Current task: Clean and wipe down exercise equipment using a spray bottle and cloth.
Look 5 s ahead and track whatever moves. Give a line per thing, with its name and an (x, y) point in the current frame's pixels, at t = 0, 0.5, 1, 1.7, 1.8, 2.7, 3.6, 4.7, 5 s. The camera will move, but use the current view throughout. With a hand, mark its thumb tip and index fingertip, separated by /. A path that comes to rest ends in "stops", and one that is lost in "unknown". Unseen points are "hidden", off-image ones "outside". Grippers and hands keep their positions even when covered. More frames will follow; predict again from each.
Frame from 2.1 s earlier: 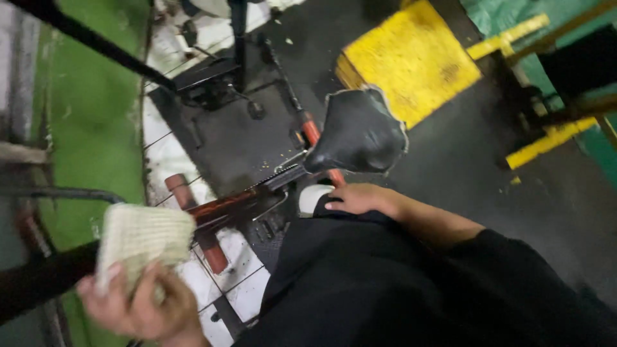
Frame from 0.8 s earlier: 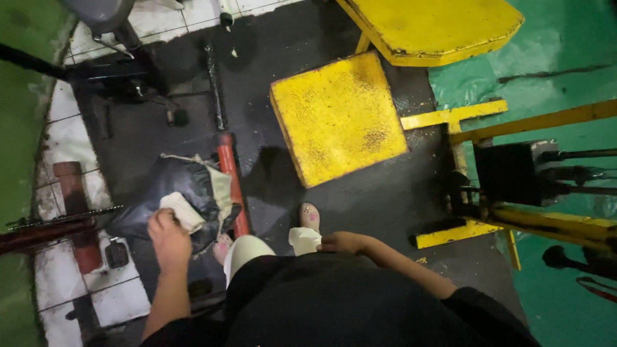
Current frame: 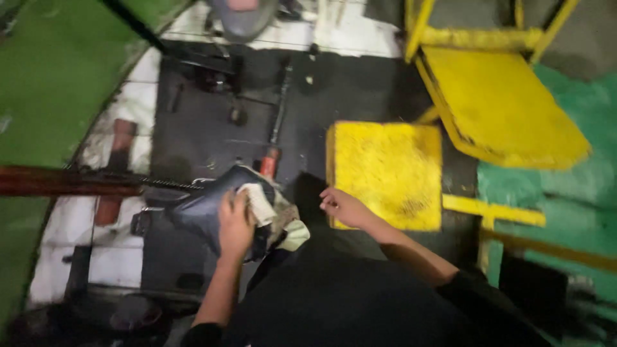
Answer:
cream waffle-weave cloth: (258, 203) (280, 202) (316, 159) (295, 126) (286, 121) (123, 109) outside outside outside
left hand: (249, 208)/(242, 186) (269, 204)/(255, 189) (312, 161)/(300, 154) (299, 125)/(286, 117) (286, 119)/(274, 111) (145, 125)/(106, 106) outside outside outside
right hand: (323, 204)/(323, 195) (310, 193)/(308, 187) (322, 148)/(312, 143) (309, 141)/(286, 114) (301, 135)/(275, 104) (160, 115)/(115, 88) outside outside outside

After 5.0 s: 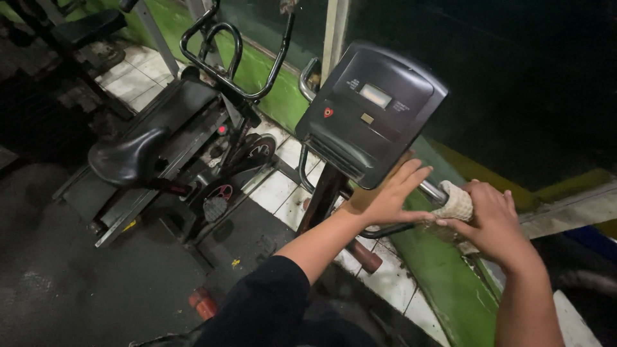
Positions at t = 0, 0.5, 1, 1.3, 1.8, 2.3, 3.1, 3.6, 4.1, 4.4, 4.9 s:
cream waffle-weave cloth: (455, 203) (435, 195) (428, 208) (426, 182) (461, 203) (483, 203) (453, 198) (478, 199) (486, 197) (479, 200) (477, 202)
left hand: (430, 217)/(429, 167) (434, 219)/(438, 163) (427, 199)/(428, 152) (438, 199)/(435, 151) (429, 197)/(437, 165) (431, 199)/(445, 167) (428, 218)/(466, 174) (437, 220)/(478, 187) (438, 218)/(475, 188) (440, 221)/(478, 190) (443, 223)/(475, 185)
right hand: (442, 223)/(464, 189) (432, 221)/(449, 190) (415, 186)/(416, 161) (422, 190)/(437, 167) (445, 217)/(473, 187) (452, 221)/(492, 192) (440, 206)/(465, 179) (463, 200)/(488, 192) (477, 198)/(499, 191) (473, 208)/(488, 192) (468, 205)/(488, 198)

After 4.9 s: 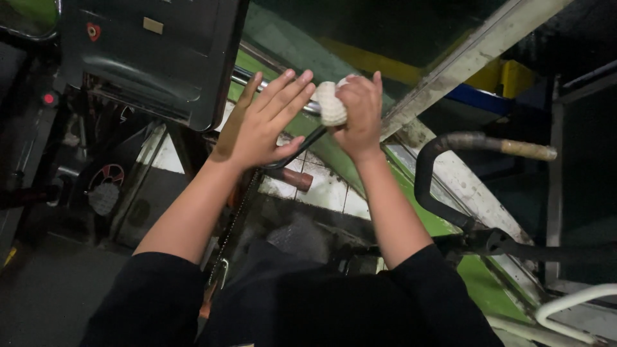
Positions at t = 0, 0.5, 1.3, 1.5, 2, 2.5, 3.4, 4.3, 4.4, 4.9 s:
cream waffle-weave cloth: (332, 102) (359, 84) (324, 101) (339, 94) (351, 88) (327, 100) (347, 90) (369, 71) (371, 76) (356, 100)
left hand: (301, 139)/(311, 85) (301, 134)/(313, 84) (304, 131)/(311, 77) (304, 129)/(314, 78) (304, 126)/(316, 82) (306, 132)/(322, 78) (337, 117)/(342, 73) (353, 105)/(365, 83) (352, 102)/(365, 86) (352, 108)/(365, 92)
right hand: (326, 109)/(337, 95) (351, 96)/(370, 72) (317, 111)/(328, 93) (333, 98)/(350, 86) (345, 101)/(356, 80) (318, 113)/(332, 88) (332, 109)/(346, 60) (381, 75)/(382, 51) (388, 75)/(383, 56) (328, 107)/(349, 100)

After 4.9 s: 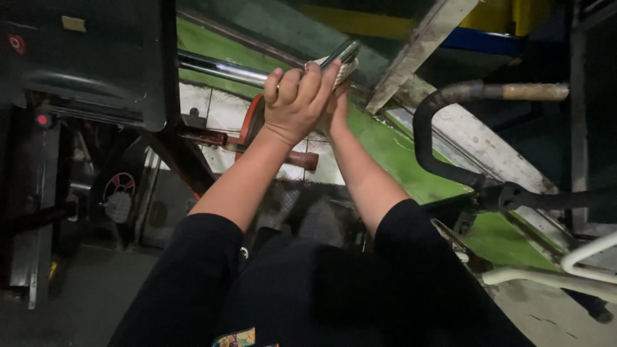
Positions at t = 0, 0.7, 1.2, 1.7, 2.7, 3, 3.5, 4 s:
cream waffle-weave cloth: (339, 70) (303, 155) (329, 167) (333, 172) (315, 119) (319, 82) (317, 84) (285, 128)
left hand: (323, 80)/(334, 60) (317, 77)/(337, 56) (326, 184)/(317, 143) (325, 191)/(316, 169) (286, 122)/(277, 111) (297, 110)/(310, 72) (296, 122)/(310, 88) (272, 146)/(272, 139)
right hand: (310, 83)/(332, 72) (296, 148)/(305, 136) (328, 172)/(333, 152) (338, 182)/(356, 146) (339, 112)/(350, 102) (337, 73)/(331, 55) (326, 92)/(309, 69) (293, 137)/(283, 127)

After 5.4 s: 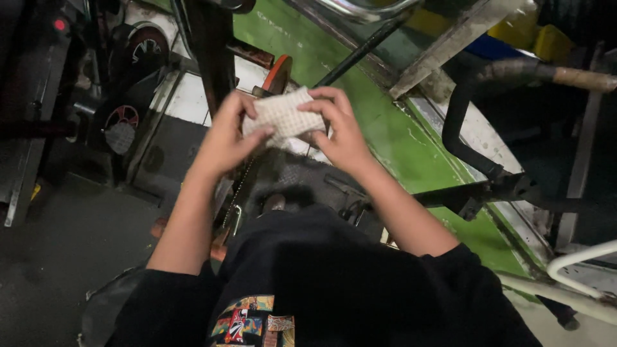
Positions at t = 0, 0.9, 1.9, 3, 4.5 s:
cream waffle-weave cloth: (283, 116) (217, 33) (232, 77) (231, 77) (234, 47)
left hand: (273, 133)/(252, 115) (220, 46)/(172, 16) (238, 91)/(196, 57) (235, 89)/(191, 59) (240, 61)/(189, 35)
right hand: (315, 132)/(303, 110) (257, 61)/(251, 27) (273, 91)/(271, 68) (266, 98)/(265, 77) (268, 71)/(271, 43)

